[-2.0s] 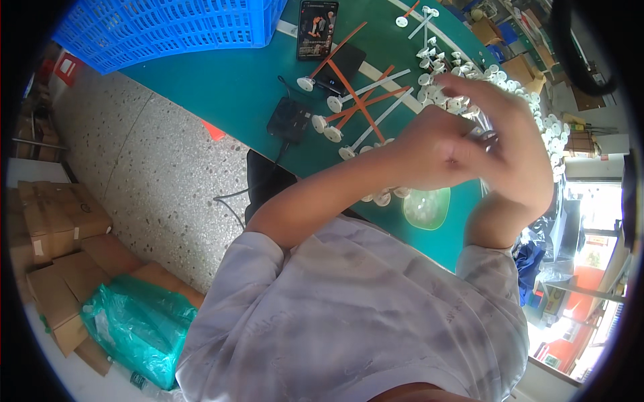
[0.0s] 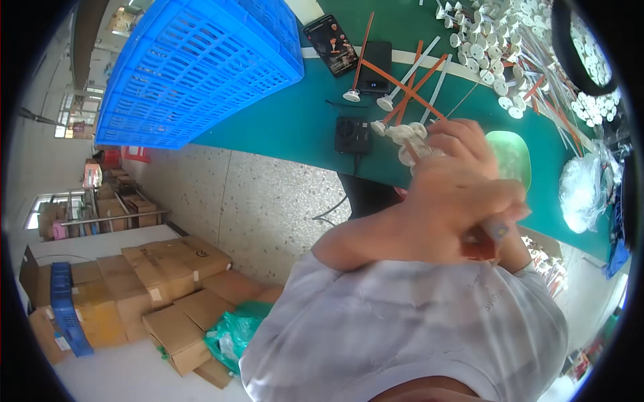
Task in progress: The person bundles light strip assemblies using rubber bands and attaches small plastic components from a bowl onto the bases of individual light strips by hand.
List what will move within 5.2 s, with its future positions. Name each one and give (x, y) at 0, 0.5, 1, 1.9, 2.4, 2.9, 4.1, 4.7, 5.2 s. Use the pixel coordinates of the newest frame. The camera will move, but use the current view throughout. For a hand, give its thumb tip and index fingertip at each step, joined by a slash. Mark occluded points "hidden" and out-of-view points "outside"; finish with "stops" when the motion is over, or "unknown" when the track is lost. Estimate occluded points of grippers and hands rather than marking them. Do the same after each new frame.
bundle of orange and white light strips: (448, 181) (418, 207) (462, 156) (465, 169) (471, 169) (473, 173) (481, 180) (482, 179) (417, 161)
left hand: (509, 234)/(517, 202) (458, 252)/(459, 185) (463, 206)/(453, 178) (454, 187)/(448, 173) (465, 190)/(465, 182) (453, 192)/(449, 173) (465, 209)/(462, 191) (473, 192)/(474, 188) (423, 173)/(421, 186)
right hand: (433, 176)/(433, 146) (389, 232)/(384, 211) (445, 140)/(451, 159) (485, 123)/(485, 142) (498, 124)/(498, 161) (516, 135)/(503, 169) (525, 125)/(514, 164) (523, 131)/(508, 162) (595, 151)/(595, 146)

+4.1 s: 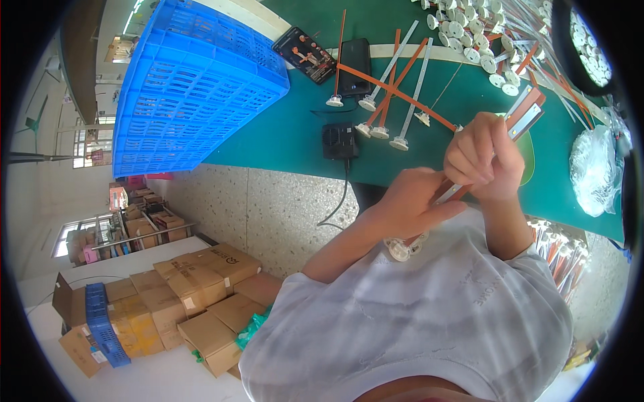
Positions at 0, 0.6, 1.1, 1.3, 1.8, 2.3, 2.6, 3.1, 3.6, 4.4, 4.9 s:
bundle of orange and white light strips: (461, 179) (462, 178) (393, 166) (355, 162) (308, 171) (307, 172) (309, 171) (322, 166) (400, 156) (393, 149) (394, 150)
left hand: (453, 209)/(451, 189) (457, 192)/(461, 185) (397, 179)/(404, 190) (354, 169)/(371, 180) (303, 174)/(323, 180) (301, 172)/(321, 178) (302, 172)/(322, 178) (320, 168)/(344, 160) (397, 163)/(411, 130) (390, 155)/(408, 132) (390, 154)/(406, 130)
right hand: (500, 112)/(490, 161) (499, 120)/(485, 158) (604, 122)/(604, 115) (613, 171)/(616, 172) (603, 176)/(603, 175) (602, 180)/(604, 177) (616, 182)/(617, 180) unknown

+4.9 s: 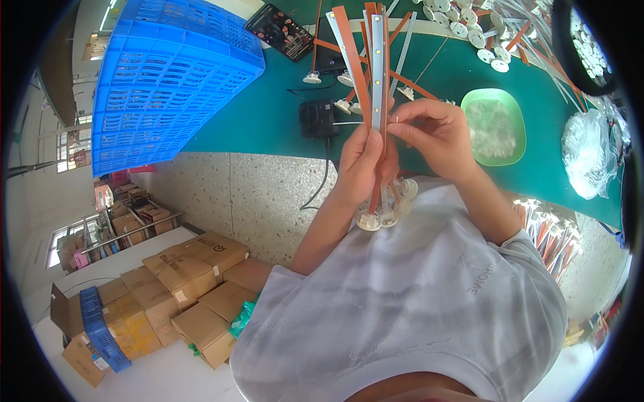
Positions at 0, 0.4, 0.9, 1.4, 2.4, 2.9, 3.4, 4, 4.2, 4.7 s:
bundle of orange and white light strips: (377, 126) (383, 125) (396, 126) (389, 131) (406, 106) (393, 114) (400, 120) (413, 131) (407, 133) (403, 127)
thin white tie band: (380, 123) (368, 121) (381, 135) (384, 141) (415, 108) (402, 116) (405, 122) hidden hidden hidden
left hand: (373, 129)/(390, 104) (374, 128)/(403, 111) (401, 146)/(409, 134) (402, 150)/(407, 126) (398, 98)/(418, 116) (385, 107)/(409, 125) (392, 113)/(412, 129) (415, 131)/(409, 132) (407, 133)/(403, 135) (404, 130)/(399, 141)
right hand: (395, 129)/(391, 119) (410, 159)/(400, 139) (408, 148)/(391, 129) (405, 164)/(391, 145) (422, 118)/(429, 118) (419, 129)/(419, 115) (420, 136)/(418, 124) (418, 133)/(417, 144) (414, 133)/(413, 144) (411, 141)/(412, 132)

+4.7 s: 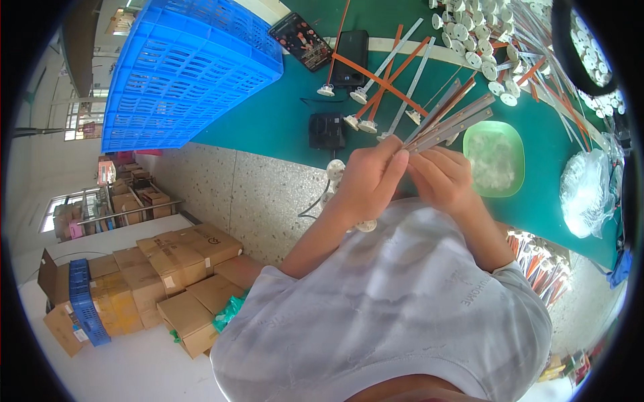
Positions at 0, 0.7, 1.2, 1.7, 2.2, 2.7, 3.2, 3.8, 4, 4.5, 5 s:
bundle of orange and white light strips: (404, 151) (399, 150) (406, 167) (397, 157) (390, 154) (402, 161) (308, 153) (308, 151) (317, 155) (290, 180) (296, 191)
left hand: (405, 154)/(399, 163) (402, 152)/(395, 157) (406, 167)/(397, 174) (397, 158)/(389, 166) (392, 159)/(388, 165) (404, 165)/(400, 171) (316, 155)/(342, 162) (274, 124)/(304, 137) (264, 138)/(308, 146) (260, 187)/(316, 182) (313, 170)/(275, 115)
right hand: (411, 164)/(412, 156) (403, 163)/(403, 153) (403, 178)/(398, 180) (401, 174)/(401, 164) (395, 176)/(397, 165) (397, 175)/(397, 168) (382, 204)/(398, 163) (379, 217)/(410, 152) (400, 224)/(427, 123) (436, 232)/(408, 112) (435, 217)/(388, 129)

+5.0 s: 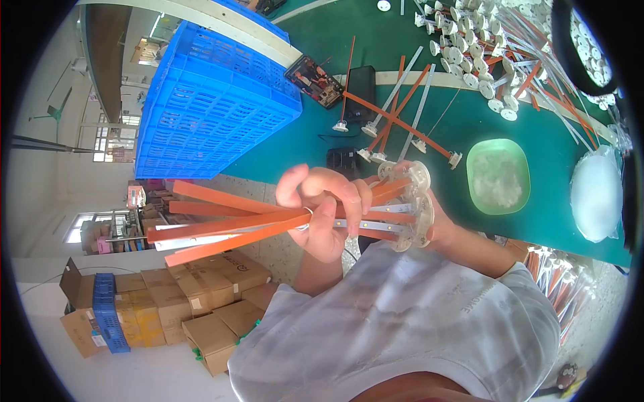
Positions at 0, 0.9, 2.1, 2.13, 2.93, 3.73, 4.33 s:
bundle of orange and white light strips: (307, 216) (434, 142) (348, 164) (347, 165) (349, 161) (386, 179) (379, 180)
thin white tie band: (308, 215) (456, 152) (341, 157) (339, 159) (346, 157) (387, 175) (377, 176)
single light strip with white base: hidden hidden (534, 154) (496, 146) (403, 182) (428, 157) (430, 195)
left hand: (319, 199)/(284, 158) (389, 196)/(376, 146) (340, 154)/(366, 172) (344, 161)/(368, 176) (367, 154)/(373, 167) (400, 189)/(409, 179) (390, 182)/(404, 186)
right hand: (431, 236)/(392, 159) (517, 223)/(500, 147) (546, 193)/(541, 189) (527, 206)/(521, 201) (451, 226)/(443, 207) (469, 230)/(458, 218) (467, 240)/(458, 228)

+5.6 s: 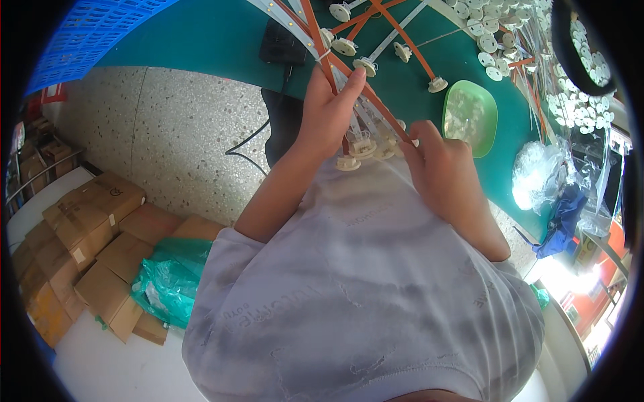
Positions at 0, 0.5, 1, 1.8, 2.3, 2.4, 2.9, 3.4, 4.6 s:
bundle of orange and white light strips: (327, 65) (330, 73) (252, 78) (272, 85) (244, 71) (239, 72) (245, 74) (234, 69) (201, 63)
thin white tie band: (323, 56) (324, 57) (205, 69) (229, 73) hidden hidden hidden hidden hidden
single light strip with white base: (370, 95) (360, 98) (318, 92) hidden hidden hidden hidden hidden hidden
left hand: (359, 70)/(355, 57) (352, 72)/(353, 72) (216, 74)/(252, 51) (253, 53)/(262, 69) (199, 35)/(232, 21) (202, 33)/(236, 19) (209, 30)/(246, 20) (201, 29)/(238, 22) (182, 31)/(217, 29)
right hand: (409, 145)/(416, 138) (391, 140)/(402, 143) (494, 184)/(507, 104) (440, 122)/(424, 50) (321, 167)/(351, 40) (320, 162)/(346, 38) (327, 182)/(325, 51) (314, 186)/(318, 110) (307, 199)/(307, 159)

